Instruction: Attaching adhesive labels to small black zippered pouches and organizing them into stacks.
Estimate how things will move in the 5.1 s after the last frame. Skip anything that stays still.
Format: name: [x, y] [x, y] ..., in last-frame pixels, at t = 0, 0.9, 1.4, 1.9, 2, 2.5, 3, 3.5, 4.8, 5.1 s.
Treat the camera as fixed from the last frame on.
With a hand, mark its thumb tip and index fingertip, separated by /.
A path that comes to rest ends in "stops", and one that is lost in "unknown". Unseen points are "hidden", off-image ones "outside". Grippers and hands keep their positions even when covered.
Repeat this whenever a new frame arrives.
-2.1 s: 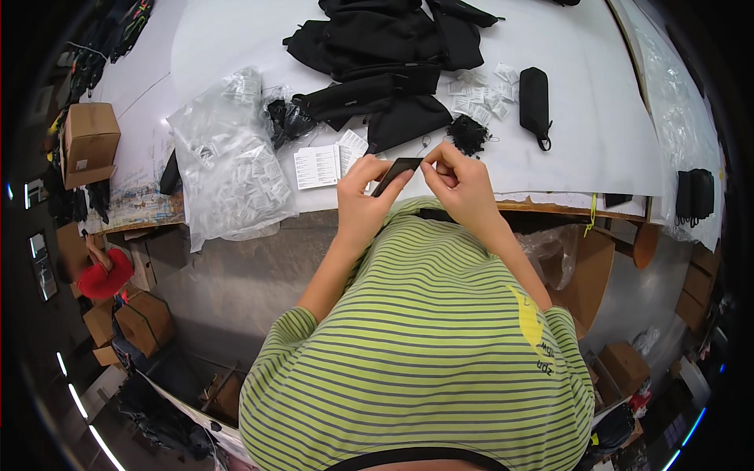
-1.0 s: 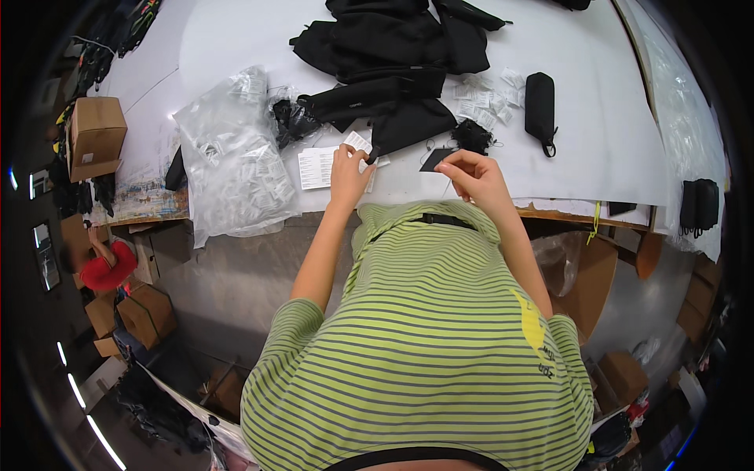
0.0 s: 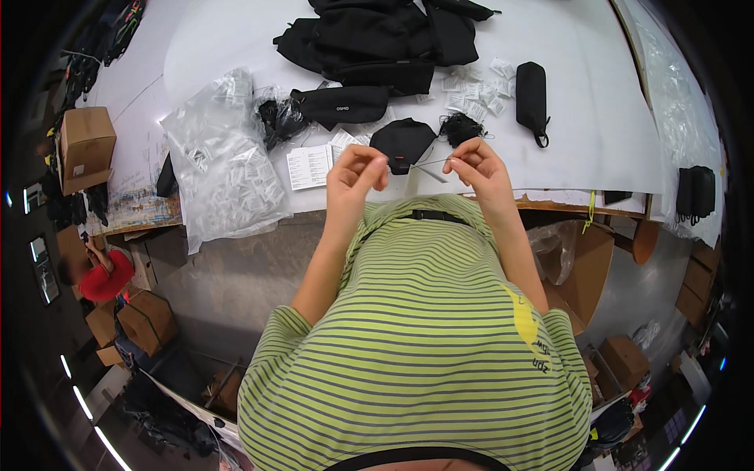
black zippered pouch: [402, 142] [401, 147] [398, 168] [430, 206] [429, 208] [431, 217] [440, 209] [445, 213] [410, 220] [408, 213]
black and white hang tag: [426, 175] [428, 170] hidden hidden hidden hidden hidden hidden [498, 114] [494, 117]
left hand: [384, 161]/[382, 159] [418, 187]/[412, 183] [462, 233]/[467, 226] [402, 200]/[413, 177] [402, 205]/[410, 183] [407, 214]/[403, 190] [395, 216]/[410, 206] [390, 227]/[395, 213] [390, 232]/[389, 225] [393, 225]/[388, 222]
right hand: [452, 160]/[455, 156] [425, 184]/[426, 186] [421, 162]/[427, 172] [432, 190]/[439, 191] [431, 192]/[439, 194] [433, 200]/[449, 206] [446, 195]/[456, 202] [462, 205]/[445, 194] [509, 103]/[495, 116] [507, 109]/[492, 123]

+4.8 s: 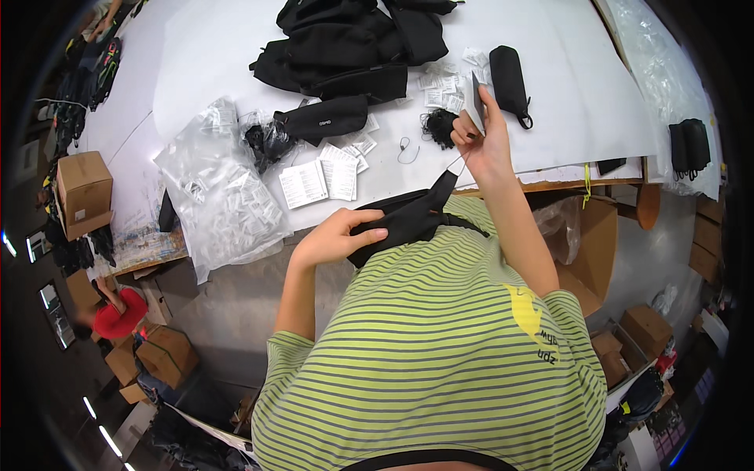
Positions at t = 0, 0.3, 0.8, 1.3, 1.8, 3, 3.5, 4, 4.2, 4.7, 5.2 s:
black zippered pouch: [398, 220] [398, 216] [404, 173] [407, 179] [417, 164] [380, 139] [393, 152] [397, 161] [410, 163] [355, 125] [359, 131]
small white silica gel packet: [364, 144] [364, 144] [364, 143] [364, 143] [412, 157] hidden hidden hidden hidden hidden hidden
left hand: [386, 236]/[385, 229] [388, 228]/[384, 226] [401, 195]/[395, 183] [366, 142]/[357, 141] [397, 154]/[391, 145] [343, 131]/[369, 119] [363, 129]/[379, 124] [378, 129]/[394, 127] [398, 131]/[408, 131] [331, 102]/[355, 101] [335, 105]/[349, 102]
right hand: [484, 91]/[472, 106] [483, 97]/[471, 113] [412, 166]/[435, 167] [432, 199]/[443, 191] [437, 184]/[443, 178] [409, 179]/[424, 172] [430, 106]/[413, 102] [435, 105]/[438, 98] [446, 97]/[450, 92] [404, 188]/[405, 185] [410, 188]/[413, 181]

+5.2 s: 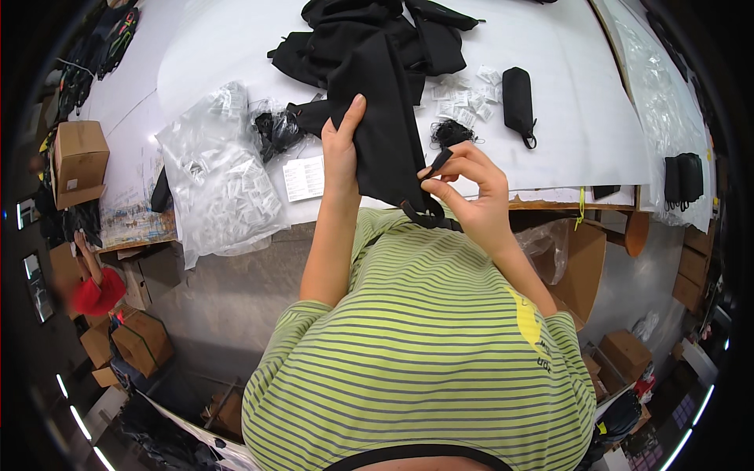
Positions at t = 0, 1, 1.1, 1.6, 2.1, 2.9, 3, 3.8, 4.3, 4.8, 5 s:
black zippered pouch: [381, 127] [424, 165] [422, 162] [376, 124] [403, 147] [416, 140] [420, 149] [518, 96] [520, 103] stops
black and white hang tag: hidden hidden hidden hidden hidden [303, 175] [303, 175] [303, 175] [302, 179] [287, 174] [275, 153]
thin black tag string: [413, 155] [413, 155] [413, 155] [413, 155] [413, 155] [413, 155] [413, 155] [413, 155] [413, 155] [427, 137] [419, 131]
left hand: [358, 100]/[372, 99] [417, 141]/[415, 127] [417, 135]/[417, 125] [357, 99]/[368, 97] [358, 115]/[392, 117] [373, 136]/[357, 103] [381, 150]/[379, 120] [328, 181]/[303, 172] [293, 180]/[289, 180] [293, 177]/[284, 173] [283, 168]/[274, 160]
right hand: [426, 187]/[430, 181] [465, 117]/[471, 107] [462, 112]/[471, 104] [419, 183]/[421, 155] [427, 125]/[418, 97] [458, 137]/[453, 99] [466, 142]/[459, 115] [505, 127]/[506, 114] [422, 159]/[429, 157] [434, 118]/[433, 120] [420, 130]/[420, 133]

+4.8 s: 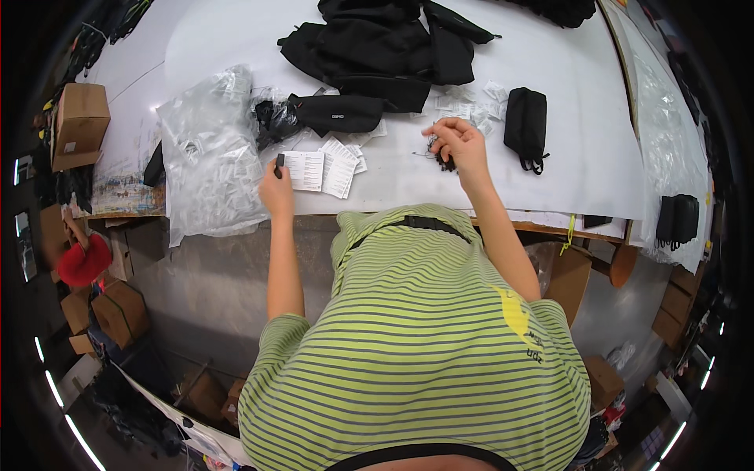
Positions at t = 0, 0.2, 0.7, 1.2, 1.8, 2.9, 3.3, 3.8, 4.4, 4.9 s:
black zippered pouch: [390, 93] [390, 93] [390, 93] [390, 93] [390, 93] [402, 103] [395, 120] [398, 127] [391, 124] [392, 122]
black and white hang tag: [279, 166] [269, 145] [381, 183] [385, 176] [390, 177] [413, 146] [411, 160] [419, 142] [416, 128] [415, 126]
thin black tag string: [424, 146] [416, 140] [395, 151] [403, 155] [393, 158] [413, 131] [408, 137] [420, 146] [426, 139] [425, 138]
left hand: [287, 167]/[278, 162] [278, 157]/[269, 148] [395, 179]/[390, 153] [398, 180]/[397, 157] [389, 164]/[393, 158] [404, 133]/[408, 127] [396, 131]/[394, 131] [411, 145]/[411, 146] [415, 138]/[413, 137] [416, 138]/[413, 137]
right hand: [434, 128]/[433, 130] [417, 139]/[417, 141] [399, 157]/[403, 156] [408, 163]/[411, 159] [399, 159]/[403, 164] [419, 137]/[420, 135] [423, 144]/[427, 141] [440, 147]/[443, 143] [435, 141]/[428, 142] [435, 137]/[430, 139]

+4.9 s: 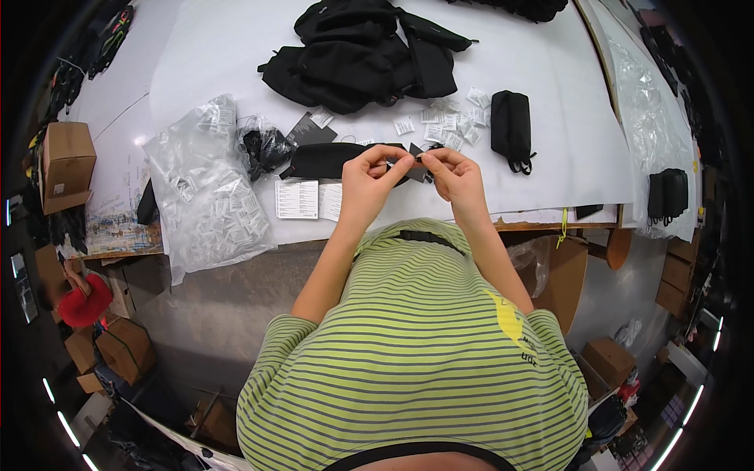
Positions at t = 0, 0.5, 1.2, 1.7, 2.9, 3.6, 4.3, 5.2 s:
black zippered pouch: [392, 159] [389, 158] [400, 192] [390, 214] [453, 252] [436, 221] [477, 219] [478, 211]
black and white hang tag: [417, 165] [411, 182] [428, 201] [461, 220] [449, 223] [497, 231] [530, 145] [516, 133]
thin black tag string: [417, 159] [416, 161] [429, 192] [440, 221] hidden hidden [514, 176] [509, 173]
left hand: [409, 160]/[406, 158] [408, 164]/[404, 163] [392, 206]/[421, 200] [371, 220]/[369, 202] [428, 272]/[418, 263] [410, 232]/[400, 227] [459, 247]/[446, 237] [456, 236]/[445, 224]
right hand: [427, 157]/[422, 159] [420, 161]/[419, 161] [438, 204]/[438, 208] [506, 221]/[494, 226] [458, 231]/[449, 193] [507, 233]/[480, 219] [536, 146]/[525, 150] [521, 132]/[519, 151]

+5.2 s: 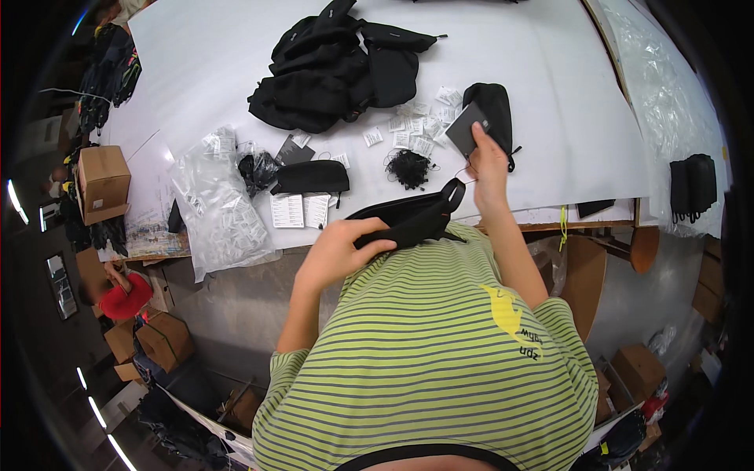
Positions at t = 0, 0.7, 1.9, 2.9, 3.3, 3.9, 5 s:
black zippered pouch: [403, 220] [408, 204] [381, 173] [387, 197] [340, 164] [392, 188] [508, 115]
left hand: [391, 245]/[384, 232] [375, 132]/[372, 126] [366, 158]/[369, 146] [372, 172]/[376, 155] [318, 154]/[322, 138] [356, 199]/[307, 156] [328, 210]/[303, 201]
right hand: [473, 127]/[475, 149] [433, 226]/[443, 215] [438, 185]/[445, 183] [425, 160]/[425, 153] [420, 217]/[408, 199] [435, 182]/[424, 145] [497, 145]/[499, 134]

